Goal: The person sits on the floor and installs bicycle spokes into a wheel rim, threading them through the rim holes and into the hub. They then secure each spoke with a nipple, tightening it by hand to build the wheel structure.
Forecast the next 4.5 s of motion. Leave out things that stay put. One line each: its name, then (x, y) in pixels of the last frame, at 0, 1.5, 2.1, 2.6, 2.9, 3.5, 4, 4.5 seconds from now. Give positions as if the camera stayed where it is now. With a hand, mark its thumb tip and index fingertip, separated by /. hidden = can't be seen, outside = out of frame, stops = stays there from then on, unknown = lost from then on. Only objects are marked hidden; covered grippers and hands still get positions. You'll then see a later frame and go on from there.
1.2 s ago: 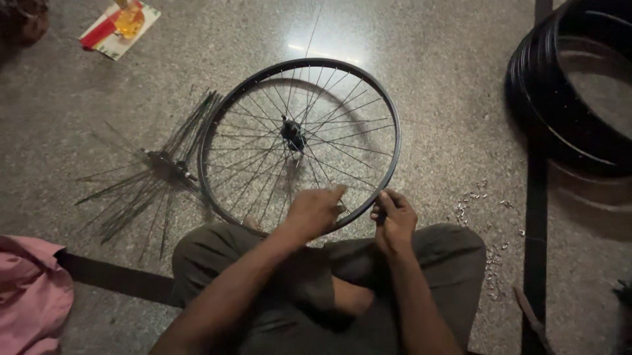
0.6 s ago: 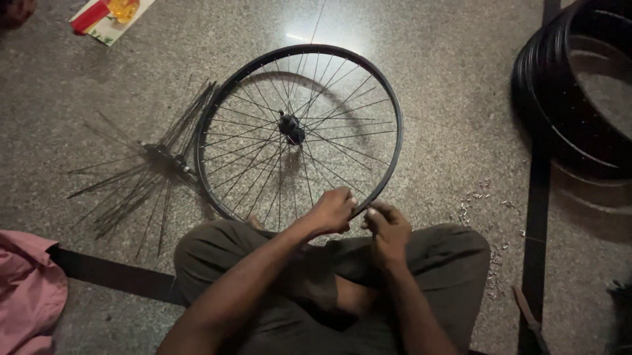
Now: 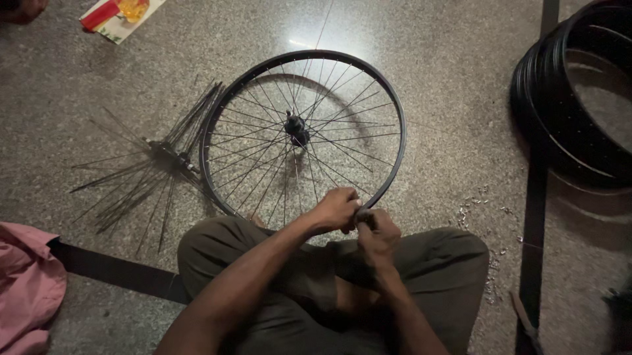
left hand: (359, 200)/(357, 209) (358, 205)/(353, 216) (354, 205)/(349, 208) (356, 208)/(346, 210) (354, 210)/(341, 216) (338, 220)/(323, 227) (324, 141)/(318, 149) (314, 153)/(317, 149)
right hand: (362, 219)/(363, 215) (360, 217)/(363, 212) (378, 208)/(378, 203) (405, 202)/(405, 194) (402, 198)/(402, 196) (392, 196)/(393, 194) (369, 207)/(372, 209) (357, 213)/(363, 214)

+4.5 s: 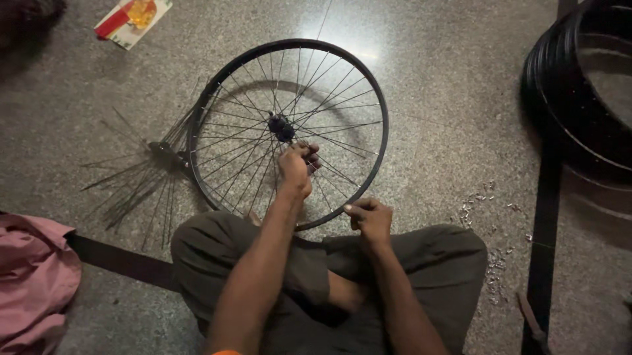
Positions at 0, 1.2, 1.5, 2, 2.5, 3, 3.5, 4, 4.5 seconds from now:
black spoked bicycle wheel: (287, 134) (288, 128) (288, 133) (294, 135) (294, 135) (294, 136) (295, 133) (302, 133) (302, 134)
left hand: (305, 148)/(308, 144) (335, 204)/(328, 203) (337, 179)/(335, 185) (349, 184)/(345, 181) (350, 181)/(343, 181) (350, 182)/(343, 182) (343, 193)/(341, 187) (357, 194)/(352, 197) (356, 193)/(351, 196)
right hand: (347, 207)/(353, 209) (358, 197)/(358, 193) (353, 204)/(353, 197) (359, 203)/(361, 199) (354, 205)/(356, 203) (354, 203)/(357, 201) (352, 202)/(359, 199) (361, 202)/(365, 199) (360, 205)/(363, 198)

